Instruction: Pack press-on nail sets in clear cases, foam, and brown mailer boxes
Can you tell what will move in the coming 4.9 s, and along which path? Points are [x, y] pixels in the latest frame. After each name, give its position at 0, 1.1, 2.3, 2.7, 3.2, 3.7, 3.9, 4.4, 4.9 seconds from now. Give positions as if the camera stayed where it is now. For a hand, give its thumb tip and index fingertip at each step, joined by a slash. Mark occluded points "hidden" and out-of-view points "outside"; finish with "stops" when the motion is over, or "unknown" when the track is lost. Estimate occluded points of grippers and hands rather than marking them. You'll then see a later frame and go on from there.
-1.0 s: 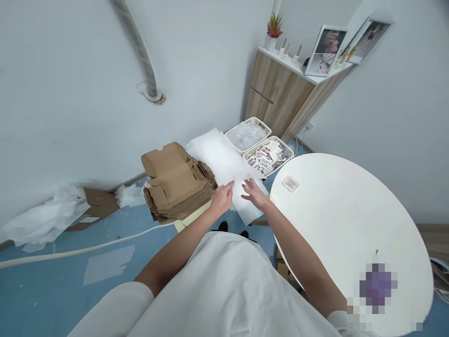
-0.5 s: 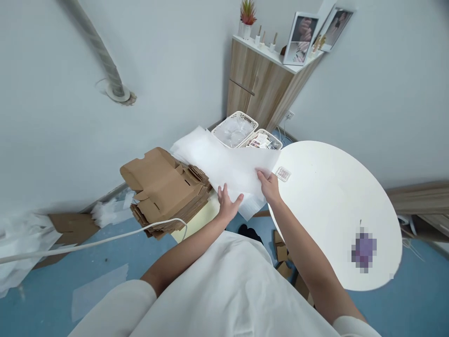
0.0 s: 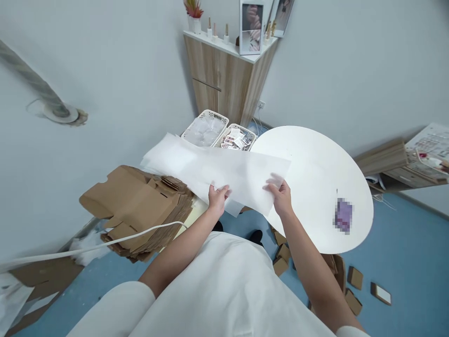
white foam sheet: [223, 170] [294, 207] [286, 196] stops
left hand: [228, 185]/[216, 179] [305, 210]/[298, 190] [285, 206]/[290, 195] [282, 213]/[286, 203] [278, 209]/[282, 198] [270, 196]/[271, 186] [259, 177]/[256, 168] [255, 166]/[254, 159] [257, 168]/[259, 164]
right hand: [271, 184]/[273, 175] [344, 251]/[343, 242] [302, 225]/[300, 214] [301, 228]/[299, 218] [302, 229]/[300, 218] [302, 222]/[306, 209] [294, 209]/[296, 197] [270, 175]/[272, 166] [269, 173]/[270, 166]

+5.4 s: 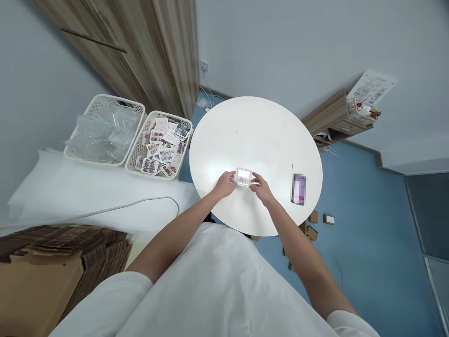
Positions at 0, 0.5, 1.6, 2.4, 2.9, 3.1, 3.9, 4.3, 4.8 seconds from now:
white foam sheet: [253, 176] [253, 176] [249, 177] [252, 179] [250, 178] [250, 177] [250, 177] [249, 177] [247, 186]
clear press-on nail case: [243, 177] [257, 200] [256, 204] [256, 204] [256, 204] [256, 204] [257, 204] hidden hidden
left hand: [234, 183]/[236, 173] [249, 204]/[251, 196] [240, 223]/[241, 215] [245, 227]/[244, 215] [239, 200]/[241, 195] [236, 197]/[237, 192] [248, 215]/[254, 208] [247, 214]/[253, 207] [247, 227]/[251, 216]
right hand: [251, 188]/[251, 174] [267, 210]/[265, 195] [256, 228]/[257, 222] [265, 223]/[262, 224] [270, 208]/[267, 204] [269, 205]/[267, 200] [267, 207]/[266, 204] [255, 214]/[256, 206] [256, 226]/[256, 218]

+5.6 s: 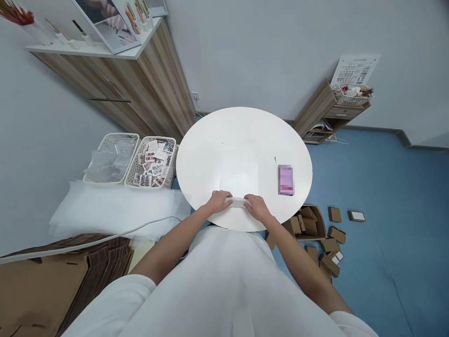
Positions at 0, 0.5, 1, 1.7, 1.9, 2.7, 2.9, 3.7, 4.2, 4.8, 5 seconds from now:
white foam sheet: [239, 184] [239, 184] [239, 185] [238, 186] [238, 187] [240, 186] [240, 186] [240, 190] [236, 196] [235, 189] [235, 189]
left hand: [232, 202]/[233, 199] [231, 198]/[231, 197] [227, 198]/[226, 196] [231, 213]/[235, 201] [231, 214]/[234, 203] [231, 204]/[232, 198] [229, 199]/[230, 195] [231, 211]/[233, 199] [234, 218]/[236, 206] [231, 197]/[232, 194] [228, 195]/[230, 191]
right hand: [245, 203]/[244, 200] [247, 199]/[245, 196] [252, 201]/[251, 196] [243, 213]/[241, 205] [244, 214]/[241, 206] [245, 203]/[243, 201] [247, 201]/[245, 197] [251, 208]/[250, 203] [244, 217]/[241, 208] [242, 196]/[240, 192] [242, 191]/[241, 190]

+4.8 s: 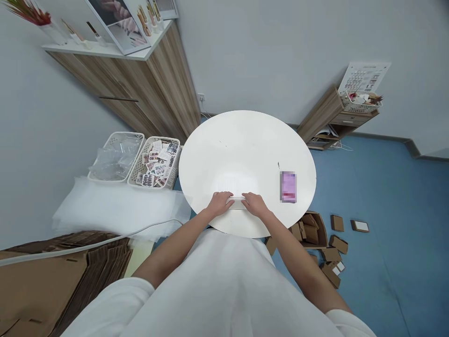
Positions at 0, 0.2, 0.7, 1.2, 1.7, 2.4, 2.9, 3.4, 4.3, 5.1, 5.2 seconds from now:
left hand: [233, 201]/[234, 198] [230, 199]/[232, 195] [233, 205]/[235, 197] [237, 215]/[240, 202] [240, 222]/[245, 209] [237, 224]/[244, 212] [232, 229]/[240, 213] [232, 204]/[217, 206] [243, 210]/[245, 202] [244, 213]/[242, 196] [244, 212]/[243, 195]
right hand: [243, 201]/[242, 197] [243, 196]/[243, 195] [250, 208]/[250, 200] [251, 200]/[264, 196] [253, 206]/[253, 204] [248, 208]/[244, 201] [243, 212]/[244, 202] [243, 206]/[242, 196] [246, 207]/[243, 194] [245, 211]/[239, 196] [245, 210]/[238, 196]

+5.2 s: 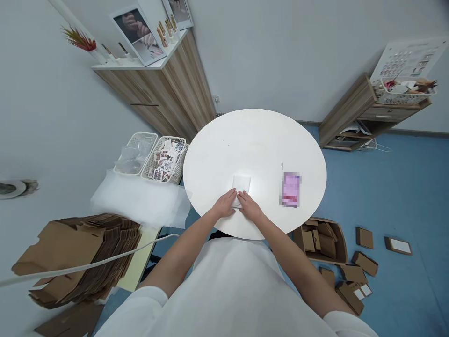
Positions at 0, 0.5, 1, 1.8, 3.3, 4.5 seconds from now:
white foam sheet: [241, 191] [239, 213] [240, 206] [241, 203] [214, 185] [195, 169]
left hand: [238, 212]/[238, 194] [234, 226]/[239, 216] [235, 210]/[234, 204] [234, 204]/[228, 203] [209, 190]/[208, 183] [186, 185]/[184, 175]
right hand: [242, 209]/[236, 195] [241, 227]/[236, 216] [242, 206]/[243, 209] [249, 209]/[253, 204] [215, 194]/[222, 186] [196, 184]/[207, 174]

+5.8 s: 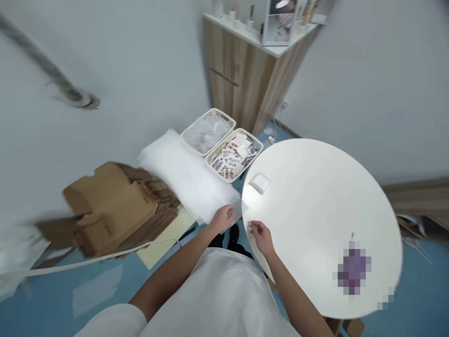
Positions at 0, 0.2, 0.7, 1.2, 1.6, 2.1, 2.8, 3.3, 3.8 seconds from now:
flat brown mailer box: [111, 204] [111, 204] [111, 204] [115, 209] [118, 208] [110, 209] [96, 210] [94, 218] [104, 218]
left hand: [236, 215]/[236, 209] [220, 220]/[220, 213] [118, 245]/[100, 240] [94, 251]/[94, 247] [87, 256]/[94, 254] [68, 257]/[83, 258] [50, 261]/[63, 254] [52, 268]/[54, 255] [33, 274]/[53, 260]
right hand: [254, 226]/[252, 223] [245, 218]/[244, 215] [182, 225]/[180, 212] [152, 216]/[146, 204] [154, 205]/[153, 199] [148, 198]/[153, 196] [131, 230]/[125, 231] [129, 225]/[151, 200] [140, 224]/[144, 213]

